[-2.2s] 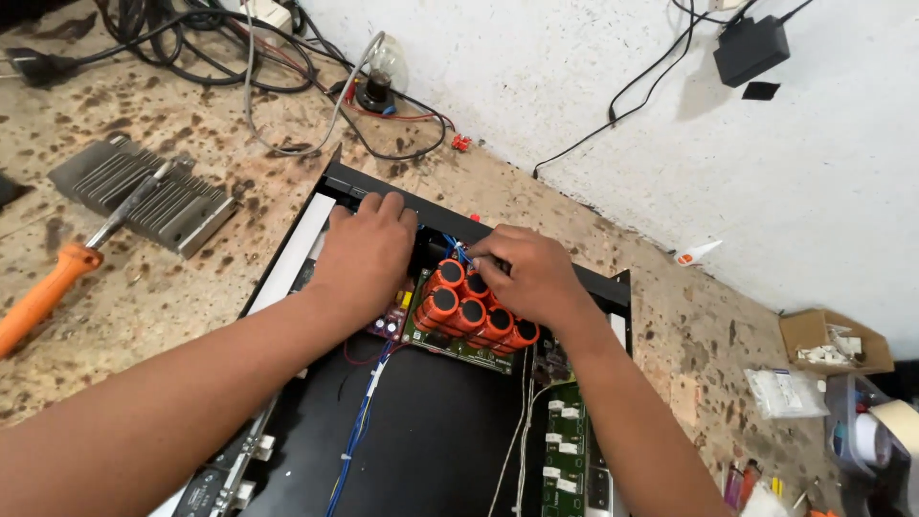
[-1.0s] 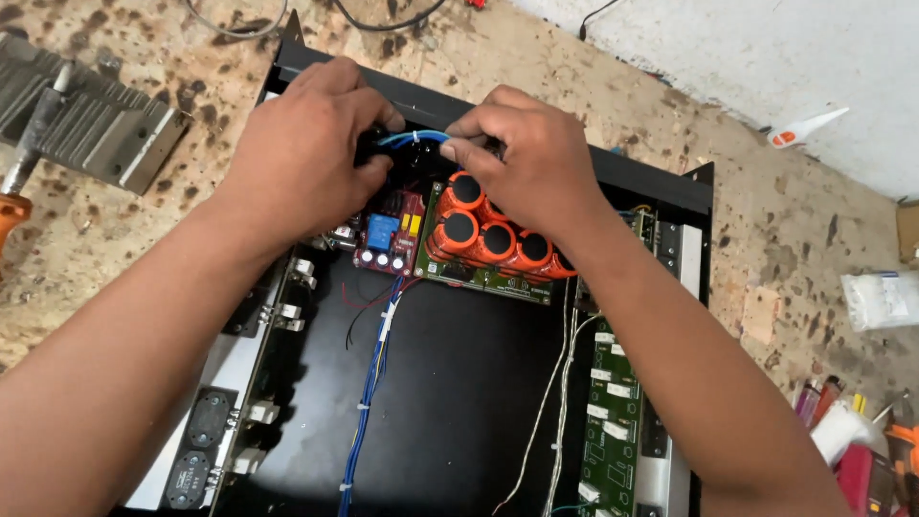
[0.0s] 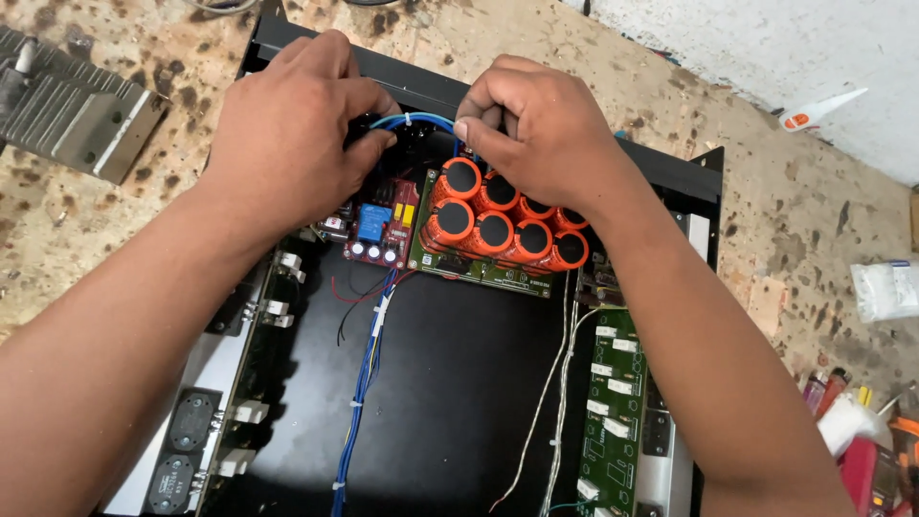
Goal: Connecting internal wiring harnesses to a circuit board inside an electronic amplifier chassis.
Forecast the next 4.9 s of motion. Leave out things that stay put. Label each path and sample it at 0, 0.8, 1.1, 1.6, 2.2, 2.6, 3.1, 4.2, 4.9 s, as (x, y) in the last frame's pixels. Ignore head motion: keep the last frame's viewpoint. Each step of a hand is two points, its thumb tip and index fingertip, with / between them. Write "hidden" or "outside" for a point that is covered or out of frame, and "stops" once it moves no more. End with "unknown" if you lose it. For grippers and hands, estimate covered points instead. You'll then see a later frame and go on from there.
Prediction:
blue zip-tied wire harness: (441, 124) (436, 125) (443, 126) (440, 124) (457, 134) (472, 132) (473, 137) (472, 129) (456, 123)
left hand: (390, 141)/(386, 110) (401, 135)/(389, 115) (390, 144)/(387, 115) (389, 138)/(383, 114) (425, 134)/(417, 108) (443, 129)/(478, 92) (455, 140)/(473, 108) (471, 158)/(471, 170) (477, 150)/(480, 154)
right hand: (467, 125)/(469, 134) (459, 126)/(471, 133) (477, 123)/(481, 125) (468, 120)/(473, 126) (488, 134)/(470, 119) (500, 158)/(500, 158) (491, 170)/(482, 171) (499, 133)/(486, 108) (494, 124)/(497, 130)

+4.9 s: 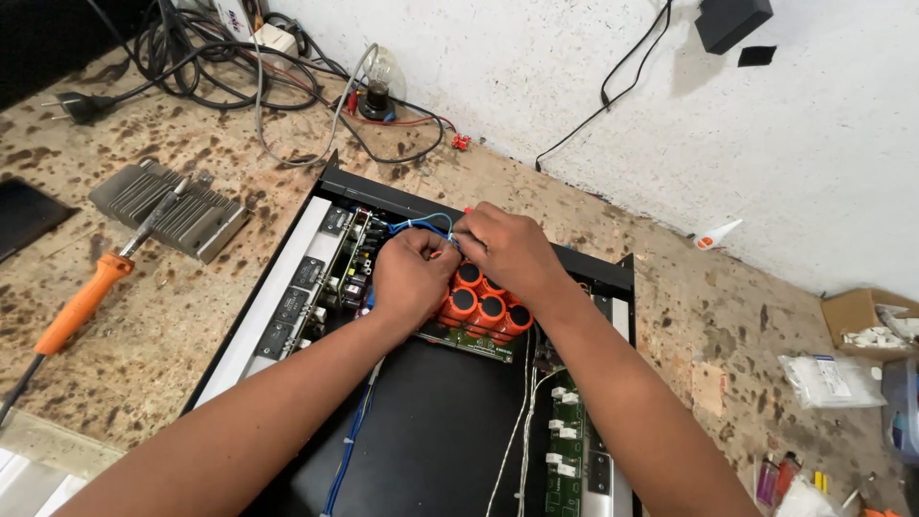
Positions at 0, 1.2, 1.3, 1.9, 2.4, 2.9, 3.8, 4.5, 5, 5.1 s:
left hand: (448, 246)/(452, 251) (430, 226)/(439, 211) (429, 226)/(436, 212) (423, 230)/(430, 223) (424, 229)/(425, 226) (425, 232)/(426, 227) (393, 245)/(391, 233) (383, 245)/(385, 235) (396, 247)/(397, 235) (396, 246)/(399, 234)
right hand: (459, 230)/(461, 234) (471, 251)/(454, 243) (472, 250)/(456, 241) (477, 249)/(467, 248) (458, 245)/(464, 241) (466, 247)/(464, 243) (450, 241)/(457, 251) (456, 238)/(451, 244) (541, 193)/(527, 184) (530, 206)/(523, 194)

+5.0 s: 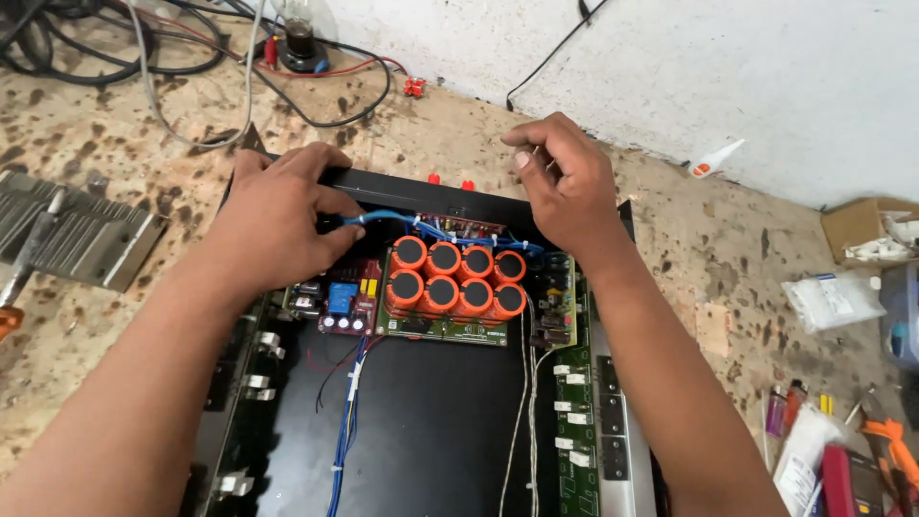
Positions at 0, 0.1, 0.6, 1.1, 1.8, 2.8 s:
blue zip-tied wire harness: (402, 218) (404, 214) (389, 220) (392, 229) (391, 229) (374, 219)
left hand: (353, 234)/(351, 219) (353, 233)/(354, 217) (358, 237)/(364, 220) (362, 236)/(368, 233) (365, 233)/(366, 226) (118, 86)/(134, 40)
right hand: (520, 147)/(502, 137) (509, 166)/(498, 150) (415, 223)/(409, 219) (421, 217)/(413, 225) (425, 230)/(430, 237) (388, 229)/(377, 201)

